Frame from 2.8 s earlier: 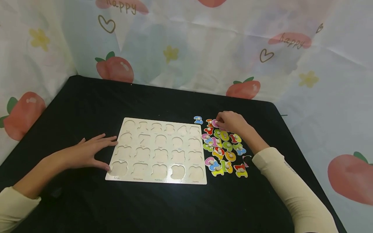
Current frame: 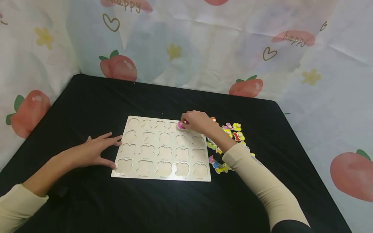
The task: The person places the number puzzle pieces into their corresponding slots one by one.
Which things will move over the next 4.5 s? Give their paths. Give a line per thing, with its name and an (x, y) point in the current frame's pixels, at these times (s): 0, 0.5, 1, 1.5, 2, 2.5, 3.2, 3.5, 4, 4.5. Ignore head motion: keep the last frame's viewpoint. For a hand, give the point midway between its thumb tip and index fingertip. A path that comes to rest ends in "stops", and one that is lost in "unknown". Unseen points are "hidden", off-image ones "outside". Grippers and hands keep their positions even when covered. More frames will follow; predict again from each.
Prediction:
pink number 0 puzzle piece: (181, 126) (174, 127) (165, 124) (156, 123) (140, 124) (134, 124) stops
right hand: (188, 125) (182, 125) (173, 123) (163, 122) (149, 122) (142, 121) (140, 119) (141, 119) (143, 121) (168, 116)

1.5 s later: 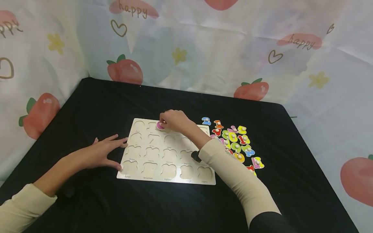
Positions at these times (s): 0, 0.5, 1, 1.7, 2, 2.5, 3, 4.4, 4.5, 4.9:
pink number 0 puzzle piece: (161, 126) (145, 126) (139, 126) stops
right hand: (168, 125) (154, 124) (147, 123) (146, 121) (146, 122) (148, 123) (173, 118) (237, 126) (240, 128) (235, 127)

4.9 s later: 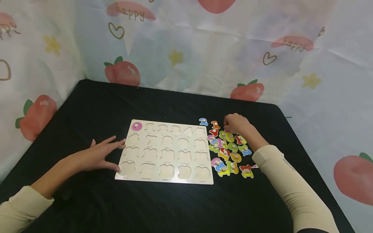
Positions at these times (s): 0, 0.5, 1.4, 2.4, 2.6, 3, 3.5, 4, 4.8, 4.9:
orange number 1 puzzle piece: (215, 125) (215, 125) (207, 123) (183, 124) (175, 126) (168, 127) (160, 128) (153, 128) (149, 128) (149, 128)
right hand: (231, 127) (223, 125) (214, 122) (190, 124) (182, 126) (175, 126) (167, 126) (162, 126) (157, 127) (157, 127)

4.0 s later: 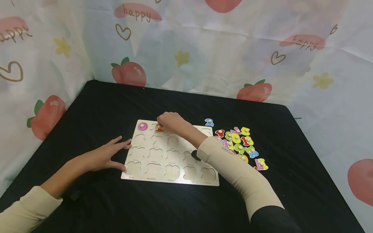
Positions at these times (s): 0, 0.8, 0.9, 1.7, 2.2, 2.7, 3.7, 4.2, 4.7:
blue number 2 puzzle piece: (209, 122) (209, 122) (209, 122) (209, 122) (209, 122) (210, 123) (205, 121) (195, 123) (186, 125)
right hand: (167, 127) (162, 127) (162, 127) (177, 123) (204, 121) (214, 121) (213, 120) (203, 121) (194, 124)

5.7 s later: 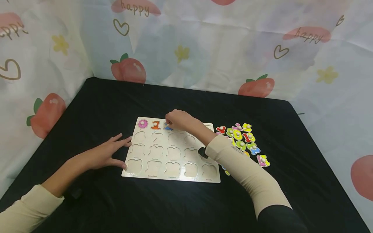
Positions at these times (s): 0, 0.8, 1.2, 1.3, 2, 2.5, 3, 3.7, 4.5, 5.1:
green number 3 puzzle piece: (230, 132) (230, 132) (230, 132) (230, 132) (230, 132) (230, 132) (230, 132) (230, 130) (217, 128) (203, 128)
right hand: (176, 125) (179, 123) (191, 122) (194, 122) (220, 124) (228, 129) (240, 128) (238, 130) (226, 128) (211, 126)

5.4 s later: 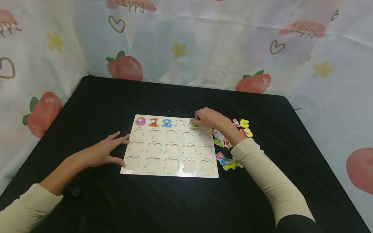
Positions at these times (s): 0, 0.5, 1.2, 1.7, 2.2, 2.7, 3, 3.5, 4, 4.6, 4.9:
green number 3 puzzle piece: (194, 125) (187, 125) (180, 123) stops
red number 4 puzzle piece: (219, 126) (219, 126) (219, 126) (219, 126) (219, 126) (219, 125) (217, 123) (205, 122) (194, 125) stops
right hand: (202, 123) (194, 125) (187, 124) (192, 119) (215, 120) (227, 126) (225, 124) (213, 123) (202, 125) (199, 125) (207, 124)

